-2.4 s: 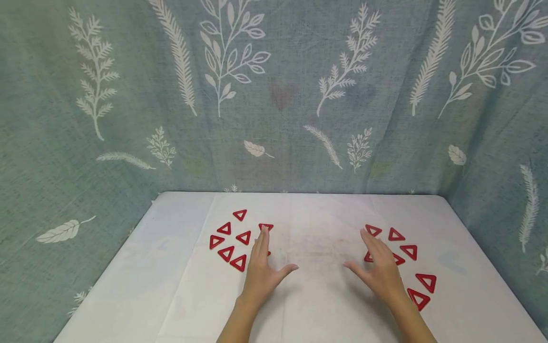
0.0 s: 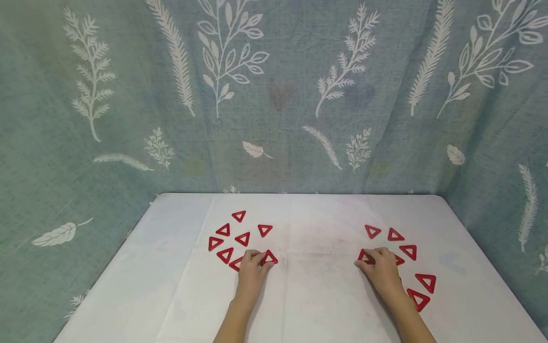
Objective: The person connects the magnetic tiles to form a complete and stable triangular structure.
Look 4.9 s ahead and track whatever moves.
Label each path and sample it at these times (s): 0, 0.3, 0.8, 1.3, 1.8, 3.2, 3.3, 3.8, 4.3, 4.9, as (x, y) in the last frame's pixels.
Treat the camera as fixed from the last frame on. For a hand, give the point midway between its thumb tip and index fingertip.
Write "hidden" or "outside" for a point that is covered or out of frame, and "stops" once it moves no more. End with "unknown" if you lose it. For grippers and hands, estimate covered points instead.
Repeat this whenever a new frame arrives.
red and yellow triangular magnetic tile: (269, 258) (273, 259) (284, 263) (288, 263) (298, 262) (305, 266) stops
red and yellow triangular magnetic tile: (366, 257) (357, 260) (347, 262) (336, 262) (331, 262) (318, 267) stops
left hand: (260, 258) (264, 260) (273, 261) (277, 261) (286, 260) (296, 264) stops
right hand: (350, 257) (344, 260) (335, 261) (324, 260) (318, 260) (306, 265) (306, 265) (310, 261) (335, 243) (360, 228)

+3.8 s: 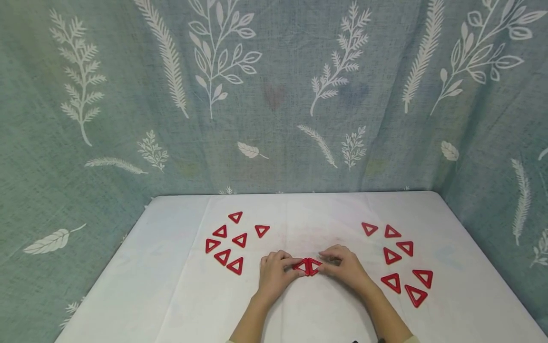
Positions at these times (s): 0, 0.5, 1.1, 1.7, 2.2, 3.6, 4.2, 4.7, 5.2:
red and yellow triangular magnetic tile: (369, 229) (369, 229) (369, 229) (369, 229) (362, 234) (343, 250) (336, 260) (326, 267) (324, 268)
right hand: (308, 261) (332, 242) (357, 227) (357, 230) (349, 235) (334, 250) (325, 261) (316, 266) (314, 268)

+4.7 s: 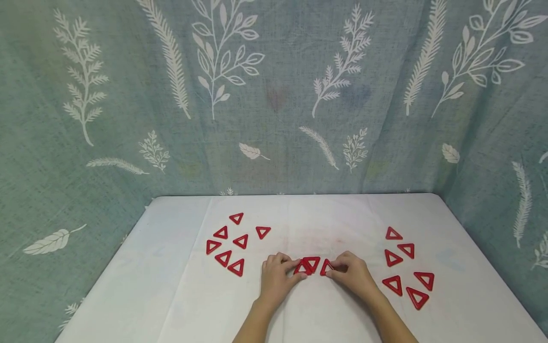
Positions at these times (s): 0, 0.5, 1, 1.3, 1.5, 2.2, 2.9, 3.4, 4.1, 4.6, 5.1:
red and yellow triangular magnetic tile: (312, 263) (313, 264) (313, 264) (312, 265) (313, 266) (315, 268) (315, 270) (316, 272) stops
red and yellow triangular magnetic tile: (328, 269) (326, 270) (324, 270) (323, 271) (323, 273) (324, 276) (323, 280) (323, 282) (323, 285) stops
red and yellow triangular magnetic tile: (393, 284) (393, 284) (393, 284) (393, 284) (393, 284) (393, 284) (393, 284) (394, 285) (383, 281) (374, 281) (364, 277)
right hand: (317, 268) (315, 270) (313, 270) (314, 270) (322, 268) (349, 262) (376, 276) (379, 286) (368, 282) (359, 282) (351, 278)

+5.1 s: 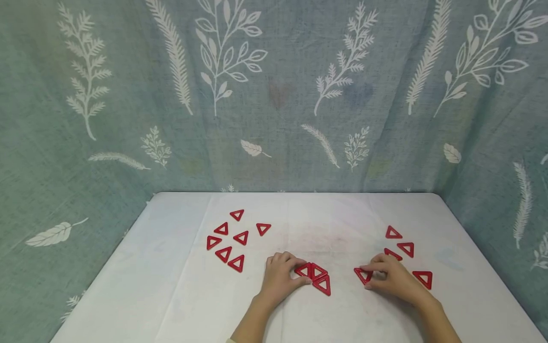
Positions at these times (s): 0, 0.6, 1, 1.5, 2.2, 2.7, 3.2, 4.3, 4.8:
red and yellow triangular magnetic tile: (364, 275) (347, 271) (336, 270) (329, 270) (328, 271) (327, 271) stops
right hand: (350, 276) (335, 271) (324, 271) (317, 270) stops

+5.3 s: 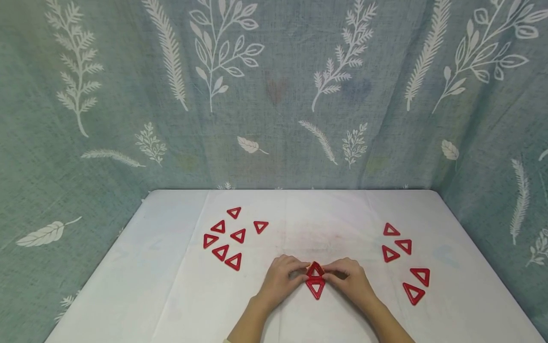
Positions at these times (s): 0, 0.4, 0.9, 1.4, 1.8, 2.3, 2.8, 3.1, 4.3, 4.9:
red and yellow triangular magnetic tile: (310, 270) (311, 269) (309, 270) (308, 273) (308, 274) (309, 276) (309, 276) (311, 278) (314, 274) (313, 258)
red and yellow triangular magnetic tile: (315, 272) (315, 273) (314, 273) (314, 275) (314, 274) (315, 275) (315, 275) (315, 277) (314, 275) (313, 259)
red and yellow triangular magnetic tile: (316, 288) (316, 287) (316, 287) (321, 283) (324, 280) (325, 278) (323, 275) (320, 276) (318, 270) (318, 254)
red and yellow triangular magnetic tile: (320, 270) (319, 269) (317, 268) (315, 268) (312, 268) (311, 269) (309, 269) (311, 270) (309, 269) (310, 254)
left hand: (299, 270) (299, 267) (297, 263) (297, 265) (299, 271) (299, 274) (298, 275) (299, 278) (297, 274) (297, 259)
right hand: (312, 271) (311, 273) (305, 284) (311, 279) (315, 278) (319, 278) (315, 274) (312, 274) (309, 277) (310, 259)

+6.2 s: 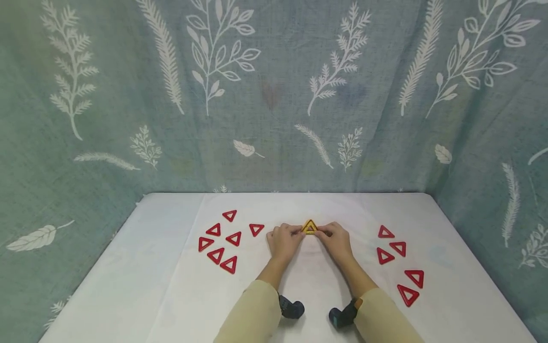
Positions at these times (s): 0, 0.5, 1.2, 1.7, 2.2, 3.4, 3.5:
red and yellow triangular magnetic tile: (310, 229) (310, 223) (307, 218) stops
red and yellow triangular magnetic tile: (310, 230) (310, 223) (307, 218) stops
red and yellow triangular magnetic tile: (313, 226) (313, 220) (310, 215) stops
left hand: (292, 230) (292, 226) (288, 221) (285, 224) (271, 224) (241, 224) (242, 226)
right hand: (305, 230) (307, 223) (304, 220) (308, 220) (309, 227) (363, 248) (367, 250)

